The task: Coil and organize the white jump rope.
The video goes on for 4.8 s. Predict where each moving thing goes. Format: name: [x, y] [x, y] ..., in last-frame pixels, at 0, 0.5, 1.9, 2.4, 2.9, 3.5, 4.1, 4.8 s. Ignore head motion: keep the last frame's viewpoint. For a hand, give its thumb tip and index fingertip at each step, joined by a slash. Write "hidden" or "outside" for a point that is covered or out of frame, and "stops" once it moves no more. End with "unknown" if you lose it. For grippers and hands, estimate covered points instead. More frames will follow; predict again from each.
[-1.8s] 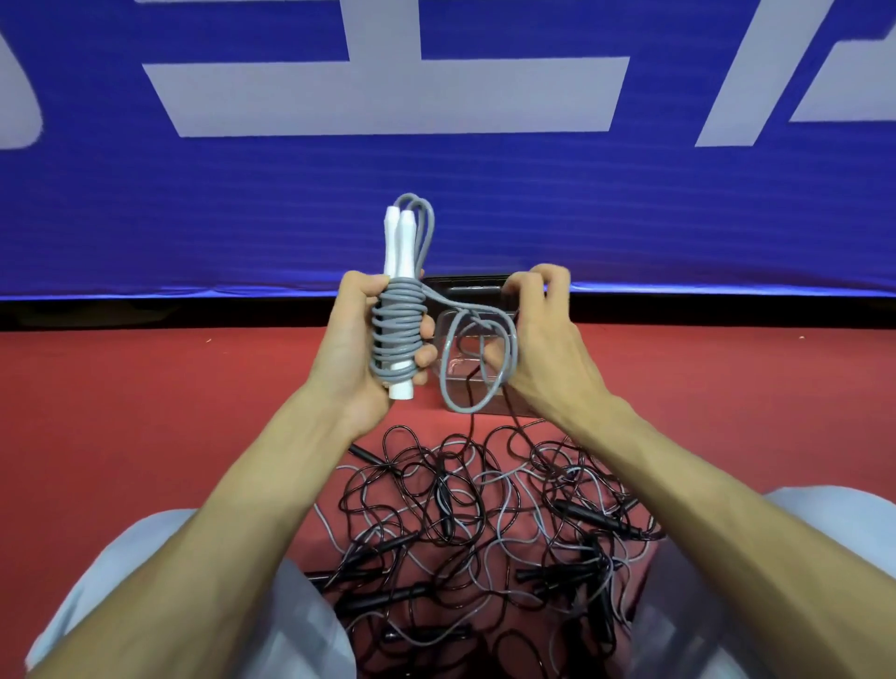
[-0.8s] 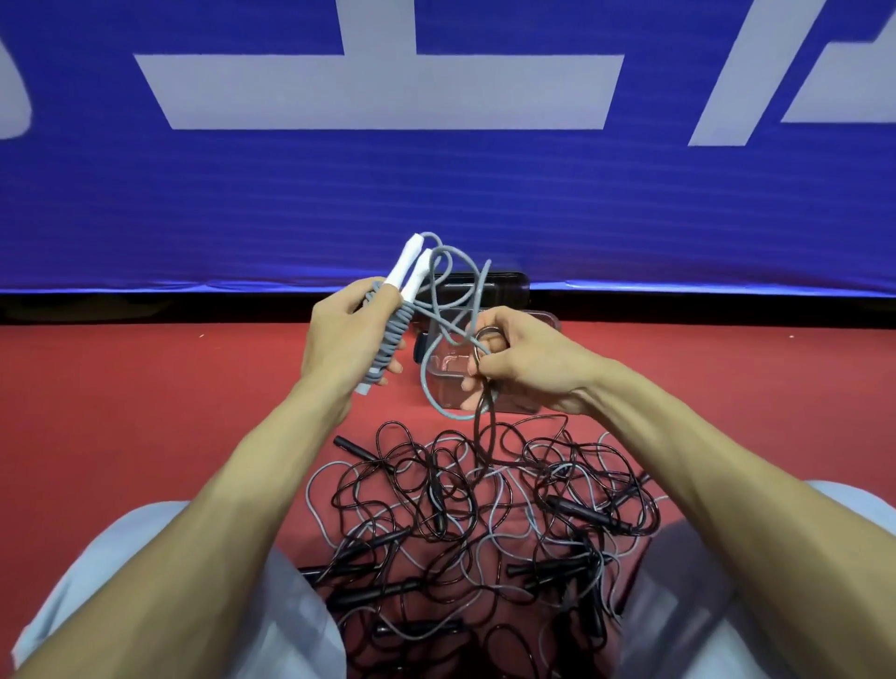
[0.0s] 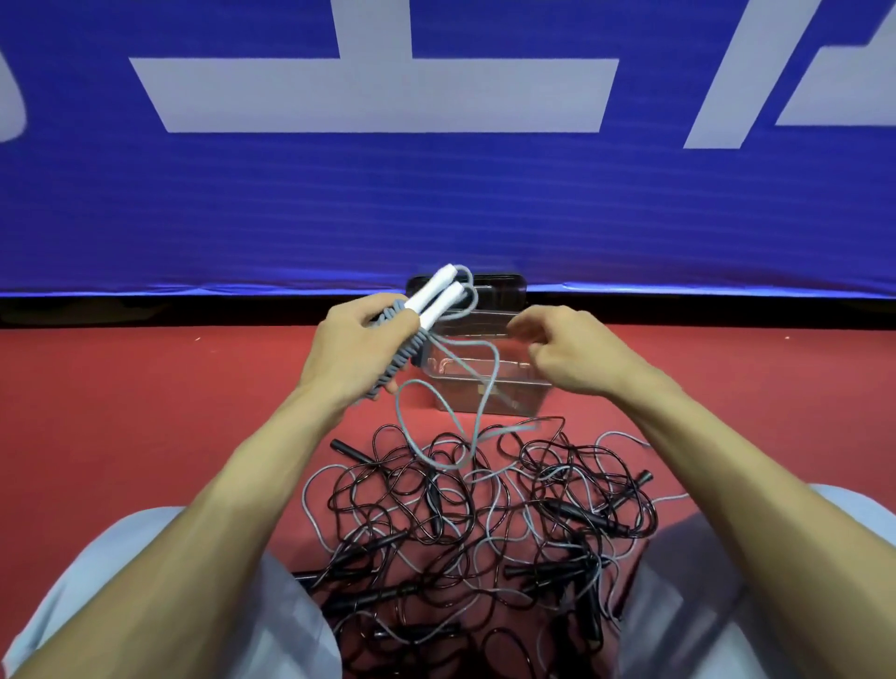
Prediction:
white-handled jump rope with gray cord: [410, 333] [422, 339] [454, 353] [414, 328] [452, 398] [489, 407] [418, 380] [433, 405]
left hand: [411, 317]/[427, 309] [432, 314]/[450, 305] [472, 335]/[477, 335] [433, 322]/[428, 313] [476, 405]/[482, 365] [530, 417]/[495, 403] [446, 369]/[429, 389] [473, 393]/[466, 404]
right hand: [535, 342]/[504, 325] [445, 386]/[447, 362] [494, 331]/[495, 348] [474, 392]/[486, 392] [460, 377]/[491, 386] [504, 284]/[498, 306] [499, 314]/[469, 311] [479, 387]/[471, 384]

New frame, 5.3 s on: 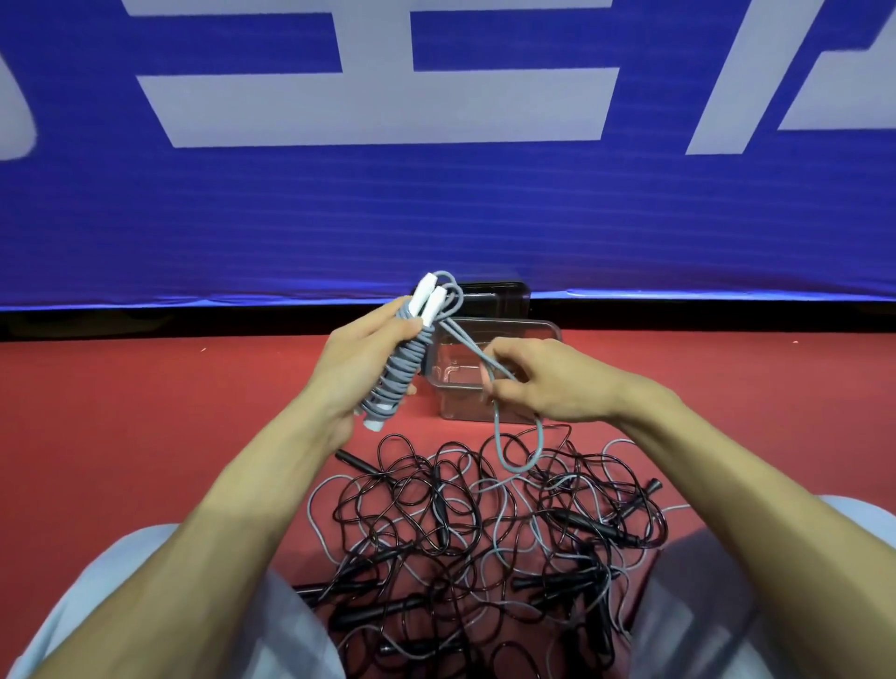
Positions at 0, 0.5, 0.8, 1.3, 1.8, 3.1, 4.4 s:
white-handled jump rope with gray cord: [403, 360] [442, 381] [472, 398] [470, 375] [427, 380] [441, 384] [450, 368]
left hand: [421, 321]/[428, 297] [463, 389]/[451, 364] [494, 414]/[488, 382] [516, 368]/[501, 383] [446, 314]/[456, 319] [460, 317]/[465, 331] [481, 372]/[481, 351]
right hand: [486, 384]/[486, 386] [472, 411]/[490, 412] [492, 368]/[495, 372] [502, 334]/[496, 351] [477, 337]/[466, 340] [502, 296]/[501, 277] [492, 351]/[479, 342]

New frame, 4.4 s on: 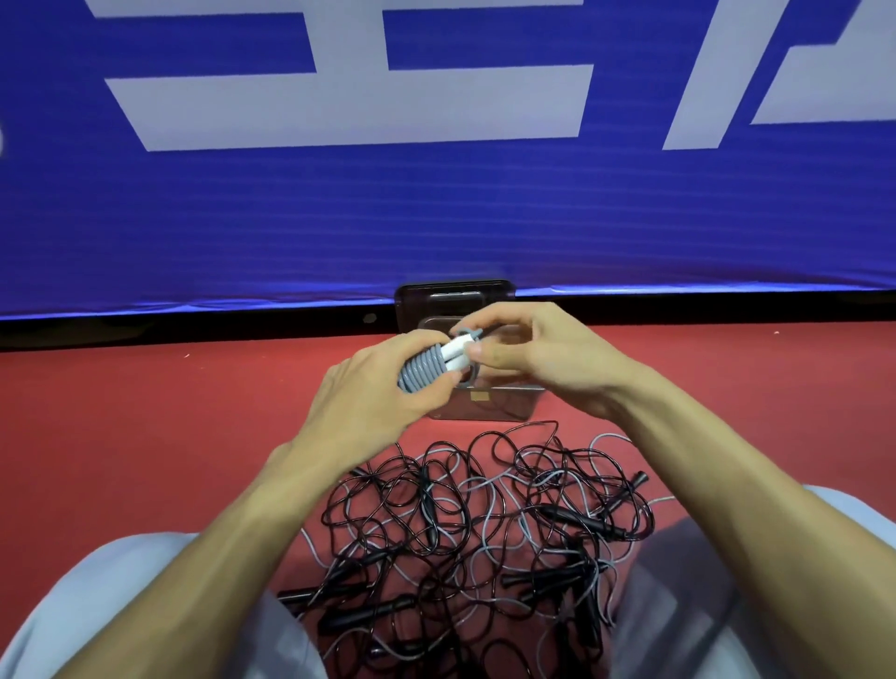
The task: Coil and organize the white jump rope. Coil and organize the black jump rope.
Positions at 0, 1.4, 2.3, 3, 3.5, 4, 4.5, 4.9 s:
white-handled jump rope with gray cord: [426, 368] [320, 469] [266, 531] stops
black jump rope: hidden [221, 619] [242, 596] [248, 581] [266, 413] [464, 305] [435, 314] [350, 387]
left hand: [457, 372]/[457, 350] [340, 443]/[336, 449] [259, 521]/[255, 513] [250, 580]/[271, 568] [321, 401]/[312, 427] [450, 310]/[451, 349] [457, 311]/[429, 344] [395, 375]/[408, 389]
right hand: [467, 350]/[455, 341] [379, 357]/[374, 370] [261, 611]/[285, 605] [275, 595]/[277, 573] [318, 371]/[324, 380] [473, 298]/[460, 308] [506, 404]/[517, 416] [523, 280]/[511, 291]

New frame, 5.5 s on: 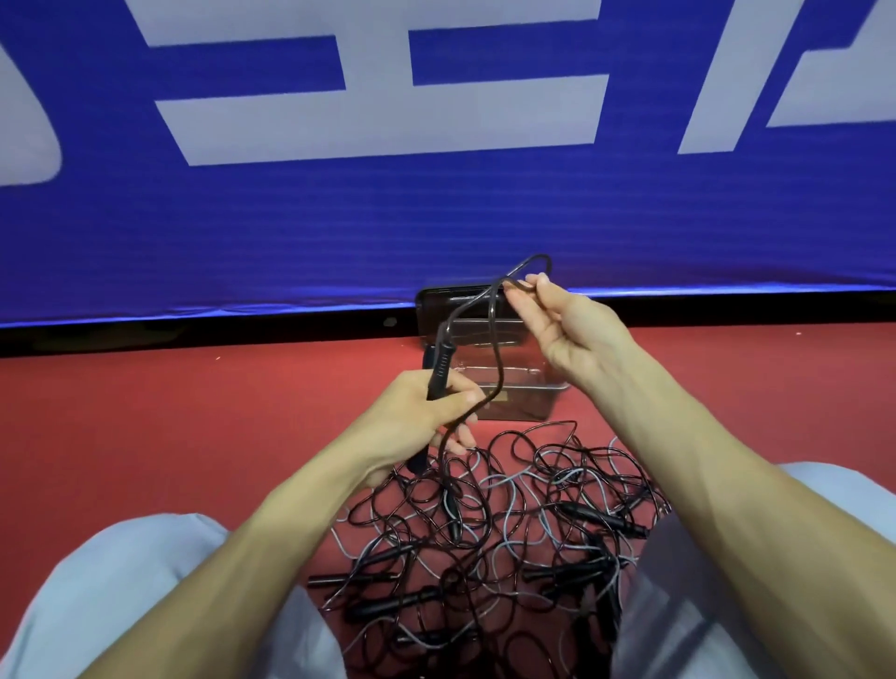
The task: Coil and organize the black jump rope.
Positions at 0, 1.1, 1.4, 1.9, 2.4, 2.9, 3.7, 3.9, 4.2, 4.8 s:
black jump rope: [438, 378] [341, 353] [385, 389] [438, 400] [378, 363] [353, 355] [446, 361] [431, 353] [327, 363] [373, 391]
left hand: [474, 396]/[484, 408] [364, 304]/[369, 304] [412, 352]/[427, 349] [479, 395]/[492, 399] [398, 308]/[409, 312] [363, 302]/[383, 296] [470, 371]/[458, 375] [448, 353]/[442, 367] [324, 314]/[335, 318] [365, 401]/[360, 417]
right hand: [531, 280]/[525, 281] [450, 348]/[450, 362] [494, 268]/[489, 287] [570, 256]/[556, 266] [486, 387]/[449, 375] [446, 381]/[450, 379] [463, 342]/[481, 358] [468, 352]/[472, 360] [514, 385]/[515, 399] [535, 319]/[528, 323]

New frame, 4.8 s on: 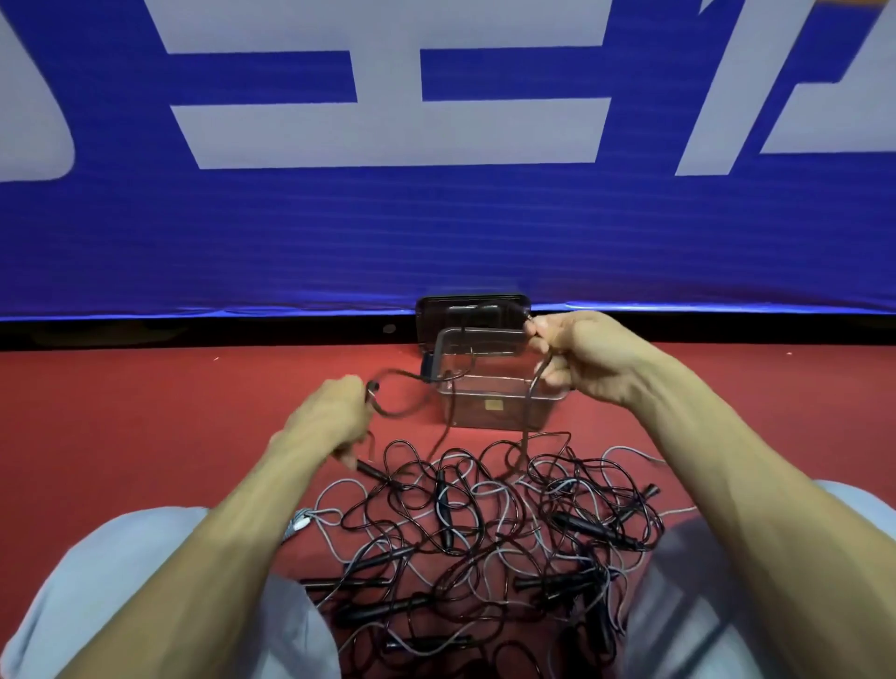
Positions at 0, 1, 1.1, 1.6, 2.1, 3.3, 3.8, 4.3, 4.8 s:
black jump rope: [374, 395] [423, 426] [428, 425] [393, 373] [371, 371] [412, 420] [399, 380] [397, 392] [458, 420]
left hand: [365, 404]/[359, 421] [468, 368]/[488, 388] [474, 362]/[498, 382] [399, 303]/[411, 307] [344, 304]/[373, 302] [435, 354]/[449, 367] [376, 305]/[396, 315] [393, 316]/[420, 323] [496, 401]/[499, 408]
right hand: [534, 330]/[527, 333] [544, 288]/[535, 289] [549, 286]/[538, 288] [484, 312]/[465, 377] [475, 358]/[477, 371] [543, 328]/[533, 328] [507, 419]/[470, 415] [481, 345]/[486, 334] [524, 291]/[532, 283]

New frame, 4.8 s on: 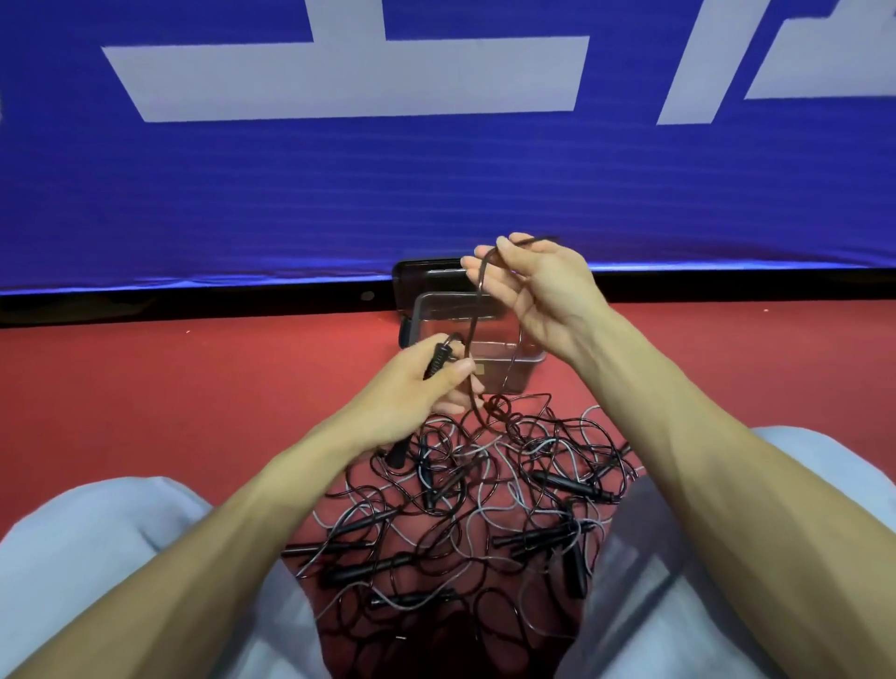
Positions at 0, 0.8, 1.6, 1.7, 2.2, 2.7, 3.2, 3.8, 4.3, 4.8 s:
black jump rope: [428, 381] [333, 323] [399, 399] [402, 399] [359, 337] [368, 364] [423, 348] [401, 350] [422, 355] [424, 345]
left hand: [466, 361]/[471, 368] [300, 249]/[333, 253] [445, 332]/[471, 351] [454, 340]/[478, 357] [347, 258]/[362, 258] [379, 288]/[403, 291] [454, 339]/[448, 368] [414, 344]/[387, 369] [427, 356]/[423, 362] [455, 369]/[447, 388]
right hand: [493, 244]/[502, 236] [427, 389]/[444, 387] [532, 229]/[506, 235] [532, 231]/[508, 240] [438, 289]/[429, 319] [475, 281]/[473, 279] [456, 256]/[475, 274] [420, 279]/[437, 338] [410, 315]/[475, 355] [446, 265]/[484, 303]

